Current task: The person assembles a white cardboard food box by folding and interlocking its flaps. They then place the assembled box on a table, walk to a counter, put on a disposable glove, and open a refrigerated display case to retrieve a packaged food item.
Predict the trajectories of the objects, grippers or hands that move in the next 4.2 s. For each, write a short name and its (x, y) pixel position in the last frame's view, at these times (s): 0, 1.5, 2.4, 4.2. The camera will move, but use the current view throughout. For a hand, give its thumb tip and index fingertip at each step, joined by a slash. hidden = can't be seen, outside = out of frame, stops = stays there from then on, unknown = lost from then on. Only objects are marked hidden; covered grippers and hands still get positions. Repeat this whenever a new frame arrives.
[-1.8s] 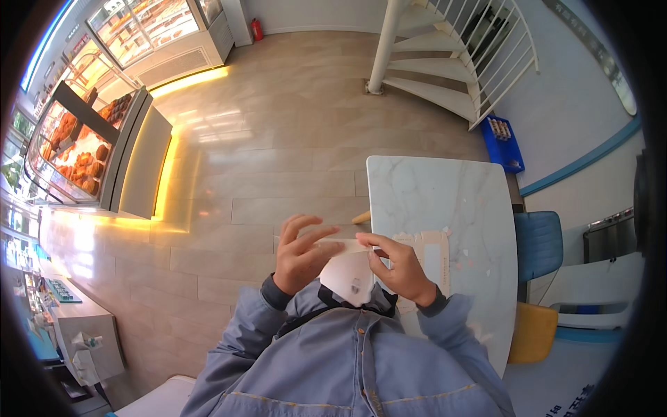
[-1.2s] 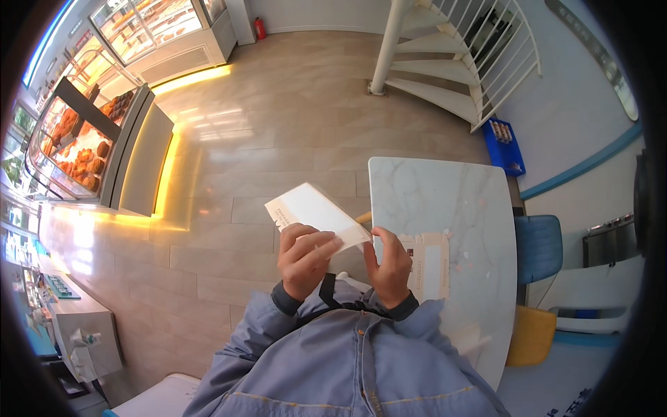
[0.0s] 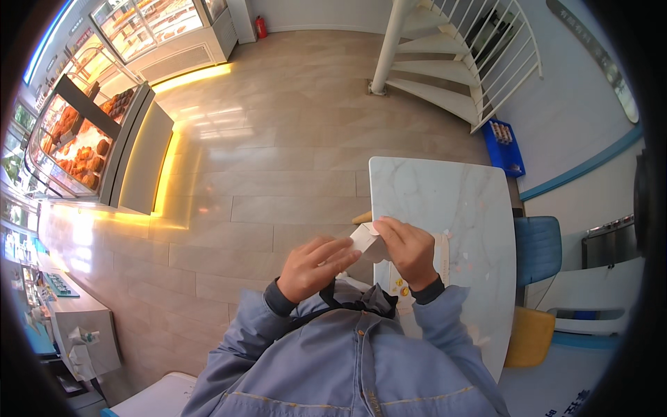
white cardboard food box: (365, 242) (354, 244) (355, 229) (362, 214)
left hand: (340, 263)/(359, 250) (350, 270)/(365, 262) (346, 255)/(361, 243) (299, 204)/(285, 189)
right hand: (385, 234)/(380, 221) (374, 236)/(375, 229) (385, 230)/(378, 218) (414, 223)/(412, 232)

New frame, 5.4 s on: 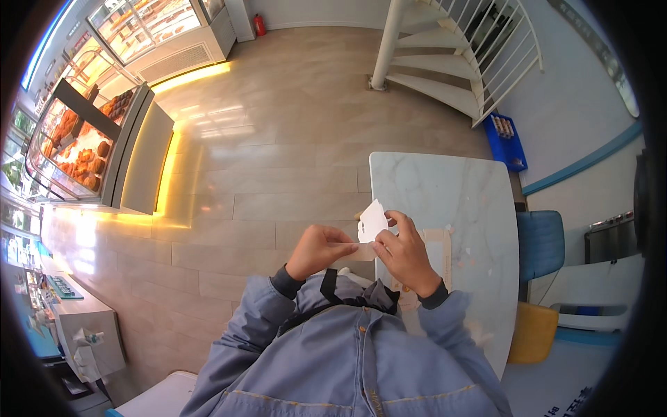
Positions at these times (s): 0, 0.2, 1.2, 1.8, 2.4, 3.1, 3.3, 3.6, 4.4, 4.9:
white cardboard food box: (368, 234) (363, 247) (354, 262) (351, 265) (351, 255) (351, 276) (344, 282) (341, 284) (340, 270) (362, 208)
left hand: (355, 246)/(350, 247) (359, 259)/(358, 262) (356, 271)/(353, 271) (355, 273)/(351, 271) (355, 264)/(353, 265) (354, 280)/(358, 273) (343, 291)/(348, 285) (339, 295)/(345, 291) (338, 288)/(339, 287) (342, 268)/(335, 239)
right hand: (376, 245)/(382, 241) (374, 257)/(381, 252) (366, 272)/(370, 267) (373, 277)/(365, 270) (368, 256)/(364, 249) (355, 273)/(348, 256) (353, 283)/(350, 263) (351, 287)/(348, 271) (362, 287)/(357, 263) (368, 246)/(369, 227)

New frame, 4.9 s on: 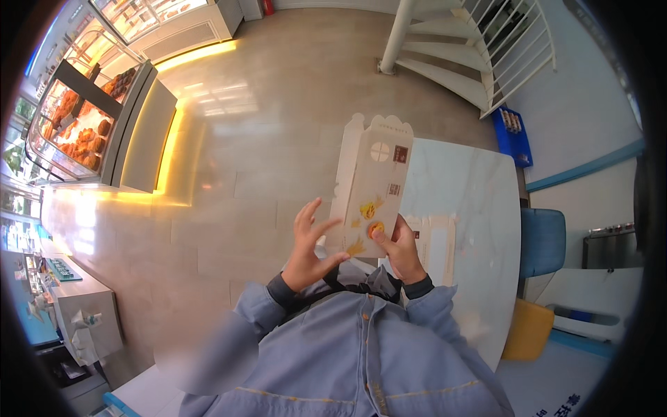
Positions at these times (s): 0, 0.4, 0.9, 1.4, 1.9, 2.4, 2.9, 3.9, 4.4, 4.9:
white cardboard food box: (370, 190) (362, 191) (369, 181) (379, 201) (370, 213) (374, 210) (374, 220) (369, 220) (371, 213) (367, 231)
left hand: (346, 252)/(341, 221) (347, 232)/(332, 187) (329, 220)/(327, 181) (350, 245)/(347, 230) (347, 232)/(346, 230) (354, 244)/(347, 243) (352, 244)/(350, 243) (350, 255)/(342, 250) (359, 257)/(361, 237) (357, 263)/(355, 258)
right hand: (375, 230)/(376, 211) (379, 228)/(379, 206) (378, 224)/(385, 203) (417, 220)/(412, 207) (377, 248)/(375, 239) (373, 247)/(370, 241) (370, 250)/(371, 246) (365, 254)/(365, 247) (367, 252)/(364, 248) (362, 257)/(363, 254)

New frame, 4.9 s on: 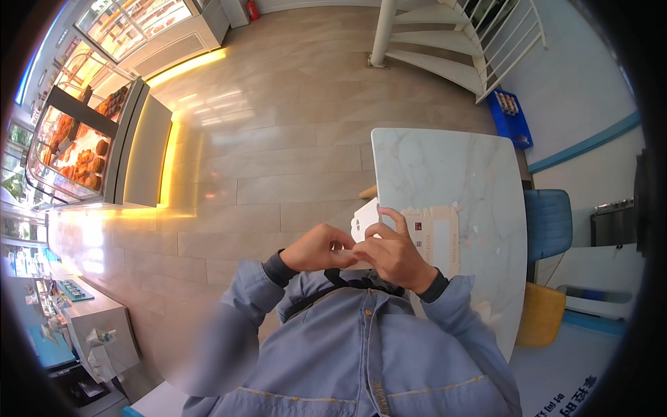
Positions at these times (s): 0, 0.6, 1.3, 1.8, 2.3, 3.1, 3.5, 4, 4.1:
white cardboard food box: (363, 227) (358, 243) (379, 213) (365, 202) (352, 192) (346, 189) stops
left hand: (356, 260)/(354, 256) (349, 268)/(352, 253) (338, 235)/(338, 218) (306, 200)/(335, 186) (325, 210)/(293, 158) (335, 197)/(283, 157) (332, 197)/(288, 164) (371, 216)/(307, 180) (369, 220)/(315, 184)
right hand: (360, 254)/(361, 251) (364, 256)/(361, 252) (395, 239)/(399, 235) (395, 257)/(398, 258) (391, 254)/(384, 255) (381, 256)/(379, 252) (357, 254)/(357, 242) (357, 219)/(357, 202) (358, 220)/(356, 217)

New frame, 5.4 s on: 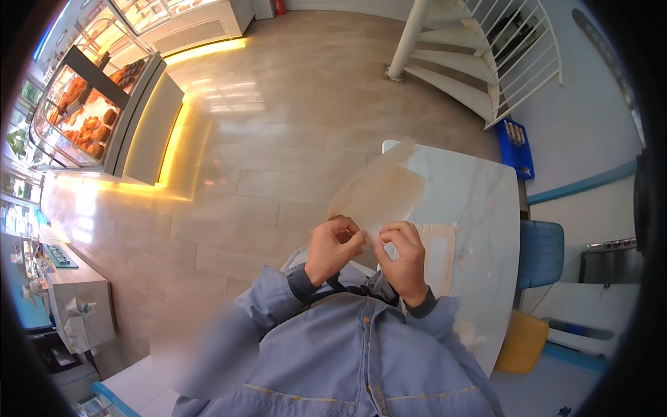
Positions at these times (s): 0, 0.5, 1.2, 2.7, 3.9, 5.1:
white cardboard food box: (377, 198) (379, 196) (380, 198) (381, 220) (378, 267) (367, 275)
left hand: (364, 233)/(359, 239) (364, 240)/(364, 243) (363, 238)/(367, 235) (330, 187)/(336, 191) (352, 223)/(356, 220) (346, 251)/(358, 249)
right hand: (377, 240)/(383, 242) (369, 247)/(377, 244) (375, 246)/(385, 232) (467, 217)/(479, 204) (415, 257)/(421, 244) (390, 270)/(379, 262)

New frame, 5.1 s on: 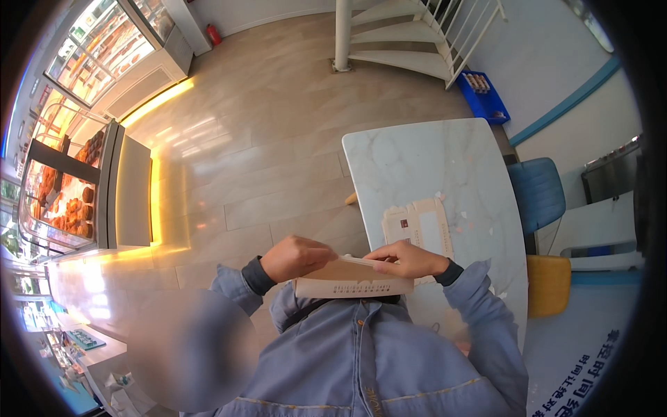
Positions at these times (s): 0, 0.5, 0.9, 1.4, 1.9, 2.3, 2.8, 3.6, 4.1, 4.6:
white cardboard food box: (352, 278) (352, 280) (353, 281) (355, 281) (350, 283) (350, 277) (345, 269) (356, 264) (354, 290) (346, 292)
left hand: (323, 262)/(333, 257) (335, 263)/(340, 258) (329, 262)/(333, 256) (312, 260)/(332, 255) (298, 260)/(318, 258) (304, 247)/(319, 243) (281, 224)/(301, 215) (307, 247)/(315, 243) (295, 273)/(314, 263) (278, 273)/(309, 272)
right hand: (374, 267)/(363, 261) (374, 263)/(368, 258) (382, 266)/(376, 259) (366, 262)/(367, 261) (392, 258)/(380, 255) (403, 256)/(387, 244) (402, 264)/(401, 236) (401, 260)/(410, 239) (426, 280)/(404, 264) (415, 270)/(396, 266)

